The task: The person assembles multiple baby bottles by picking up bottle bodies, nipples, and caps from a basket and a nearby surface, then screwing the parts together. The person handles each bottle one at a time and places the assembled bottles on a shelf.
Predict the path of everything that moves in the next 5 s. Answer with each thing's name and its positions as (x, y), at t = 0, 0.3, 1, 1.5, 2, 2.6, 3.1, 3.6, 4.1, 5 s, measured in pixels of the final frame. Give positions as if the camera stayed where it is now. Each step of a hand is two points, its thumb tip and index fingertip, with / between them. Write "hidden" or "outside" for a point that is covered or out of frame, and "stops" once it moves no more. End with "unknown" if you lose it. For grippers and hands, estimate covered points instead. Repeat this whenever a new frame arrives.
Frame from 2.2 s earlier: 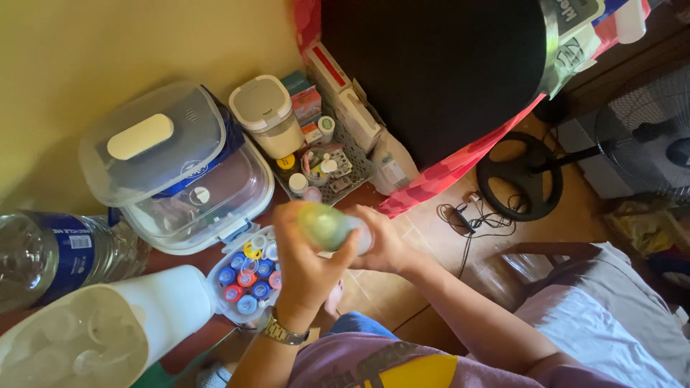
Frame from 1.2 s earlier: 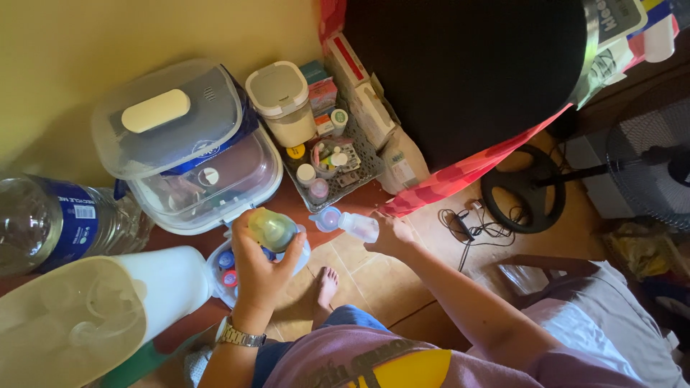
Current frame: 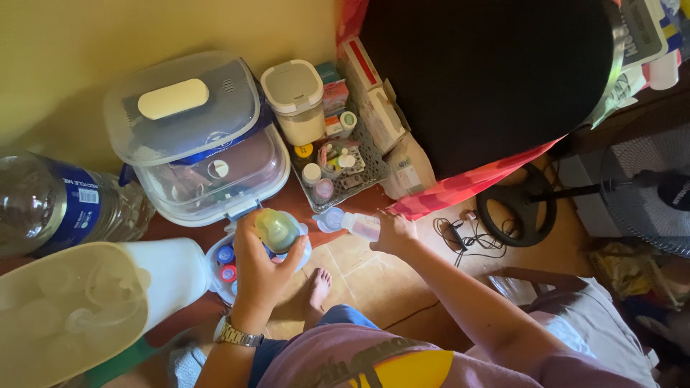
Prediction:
green-capped bottle top: (278, 231) (276, 230) (278, 234) (271, 238) (288, 245) (357, 266) (346, 282) (350, 192) (377, 163) (361, 176)
small clear bottle body: (363, 225) (365, 223) (362, 219) (359, 216) (363, 215) (389, 260) (389, 259) (378, 191) (351, 174) hidden
left hand: (304, 238)/(262, 210) (303, 240)/(261, 211) (307, 250)/(273, 217) (290, 256)/(263, 214) (305, 238)/(293, 232) (365, 276)/(365, 250) (352, 298)/(358, 256) (347, 255)/(323, 180) (253, 319)/(230, 275) (192, 321)/(179, 301)
right hand: (373, 244)/(376, 217) (374, 243)/(378, 212) (374, 237)/(378, 210) (376, 232)/(372, 209) (369, 238)/(375, 207) (388, 276)/(378, 253) (396, 291)/(378, 236) (363, 217)/(368, 174) (356, 183)/(368, 168) (358, 198)/(360, 171)

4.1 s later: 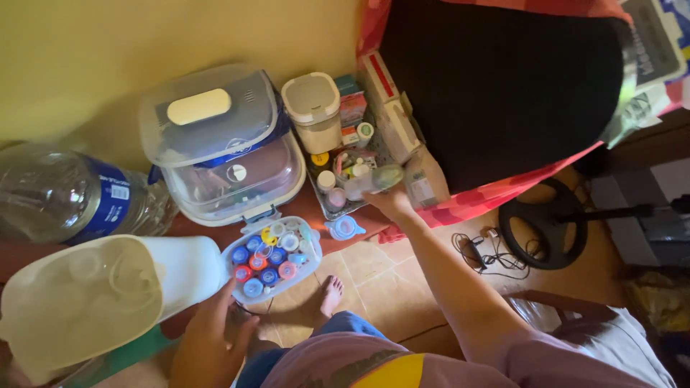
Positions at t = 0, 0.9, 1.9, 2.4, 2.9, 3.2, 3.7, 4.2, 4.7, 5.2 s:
green-capped bottle top: (387, 177) (371, 188) (352, 194) stops
clear nipple with straw: hidden hidden (28, 277) (122, 267) (234, 241) (317, 246) (365, 228) (346, 226) (352, 226) (354, 230)
light blue bottle collar: hidden hidden hidden hidden hidden hidden (291, 267) (253, 285) (258, 287) (254, 295)
left hand: (254, 320)/(236, 276) (198, 317)/(188, 297) (37, 291)/(34, 292) (115, 307)/(109, 303) (214, 270)/(221, 234) (288, 235)/(289, 234) (296, 271)/(285, 267) (258, 285)/(250, 293) (268, 287)/(263, 281) (276, 293)/(263, 291)
right hand: (365, 195)/(378, 181) (367, 210)/(371, 183) (171, 262)/(172, 250) (136, 254)/(148, 232) (242, 269)/(263, 206) (305, 261)/(322, 224) (350, 244)/(367, 215) (343, 238)/(350, 214) (349, 239)/(357, 215) (348, 240)/(353, 220)

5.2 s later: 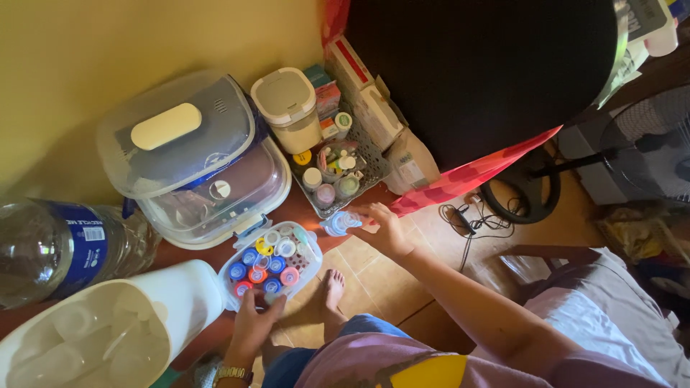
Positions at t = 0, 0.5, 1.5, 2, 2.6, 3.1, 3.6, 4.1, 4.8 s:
wide baby bottle with blue handles: (337, 224) (337, 224) (352, 254) (262, 275) (153, 324) (129, 342) (192, 339) outside (212, 383)
clear nipple with straw: (353, 220) (347, 229) (335, 249) (245, 268) (25, 312) outside (22, 318) outside (241, 261)
light blue bottle collar: (262, 302) (280, 313) (337, 258) (224, 308) outside outside hidden hidden (244, 294)
left hand: (285, 296)/(270, 296) (290, 318)/(281, 308) (354, 269)/(337, 234) (251, 330)/(229, 277) outside outside unknown
right hand: (348, 231)/(350, 209) (340, 243)/(364, 226) (332, 266)/(340, 244) (237, 302)/(241, 277) (147, 346)/(156, 322) (131, 371)/(140, 335) (225, 367)/(201, 338) outside/(159, 377) outside/(231, 363)

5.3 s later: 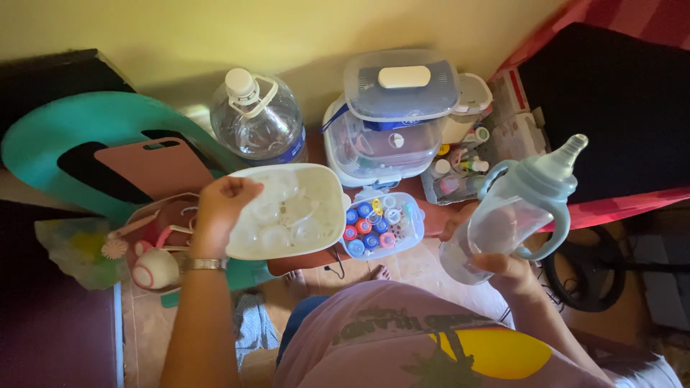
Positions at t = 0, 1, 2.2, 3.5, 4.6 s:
wide baby bottle with blue handles: (499, 227) (493, 235) (414, 220) (329, 266) (385, 161)
clear nipple with straw: (565, 156) (549, 168) (476, 174) (290, 238) hidden
light blue bottle collar: (543, 180) (532, 189) (459, 194) (314, 250) (347, 130)
wide clear bottle cap: hidden hidden hidden (292, 237) (343, 114)
left hand: (262, 183)/(255, 185) (249, 203)/(240, 208) (209, 218)/(211, 210) (295, 279)/(315, 222) (360, 140)/(338, 112)
right hand: (469, 254)/(456, 231) (461, 261)/(464, 241) (400, 256)/(397, 219) (330, 303)/(332, 272) (359, 187)/(406, 130)

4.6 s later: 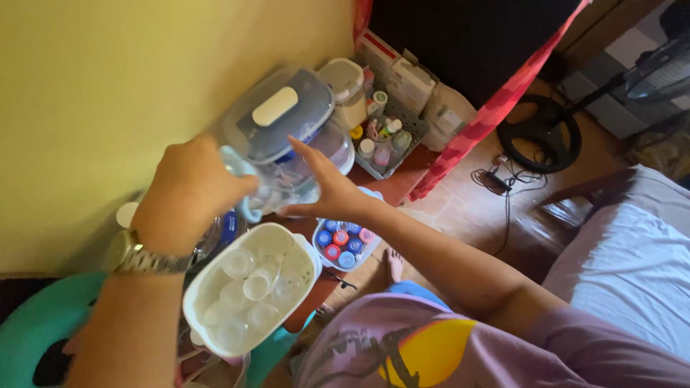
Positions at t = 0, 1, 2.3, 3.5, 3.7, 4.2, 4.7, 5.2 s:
wide baby bottle with blue handles: (275, 189) (568, 128) outside outside outside hidden hidden hidden
light blue bottle collar: (239, 175) (494, 160) outside hidden hidden hidden hidden hidden
wide clear bottle cap: (224, 164) (495, 156) outside hidden hidden hidden hidden hidden
tall white plastic tub: (252, 289) (252, 289) (252, 289) (252, 289) (252, 289) (252, 289) (252, 289) (217, 282)
left hand: (255, 176)/(221, 164) (476, 156)/(485, 118) outside (549, 145)/(579, 181) (459, 229)/(503, 260) (349, 282)/(375, 277) (321, 264)/(317, 265) (182, 292)/(167, 302)
right hand: (286, 213)/(292, 138) (508, 182)/(483, 162) outside (514, 152)/(512, 168) (461, 215)/(458, 235) (399, 205)/(388, 196) (381, 174)/(376, 175) (340, 197)/(337, 197)

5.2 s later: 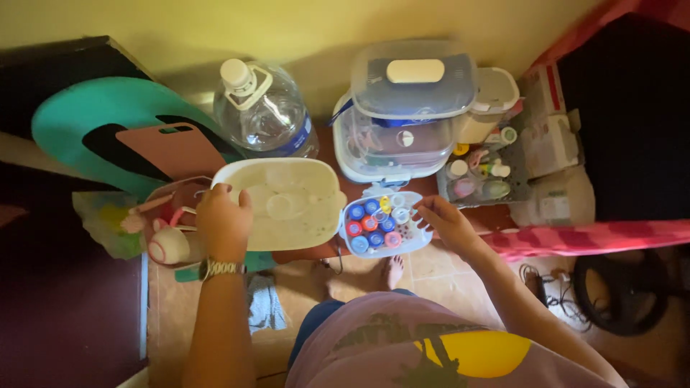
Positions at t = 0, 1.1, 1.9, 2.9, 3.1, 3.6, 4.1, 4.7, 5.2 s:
tall clear bottle body: hidden (529, 218) (558, 277) (444, 246) (420, 249) (358, 245) (394, 220) (415, 257) (516, 266)
dark blue nipple ring: hidden hidden hidden (416, 244) (388, 250) (334, 183) (393, 165) (394, 226) (498, 243)
narrow clear bottle cap: hidden hidden hidden hidden hidden hidden hidden (382, 182) (511, 224)
left hand: (244, 190)/(228, 189) (328, 172)/(297, 154) (376, 234)/(370, 233) (434, 244)/(408, 237) (400, 245)/(383, 244) (373, 206)/(381, 149) (290, 198)/(283, 194) (382, 197)/(391, 149) (513, 251)/(526, 216)
right hand: (420, 210)/(416, 207) (507, 219)/(508, 212) (523, 293)/(550, 264) (450, 268)/(445, 228) (427, 273)/(416, 229) (338, 294)/(331, 248) (390, 228)/(382, 222) (394, 277)/(410, 245) (496, 281)/(512, 247)

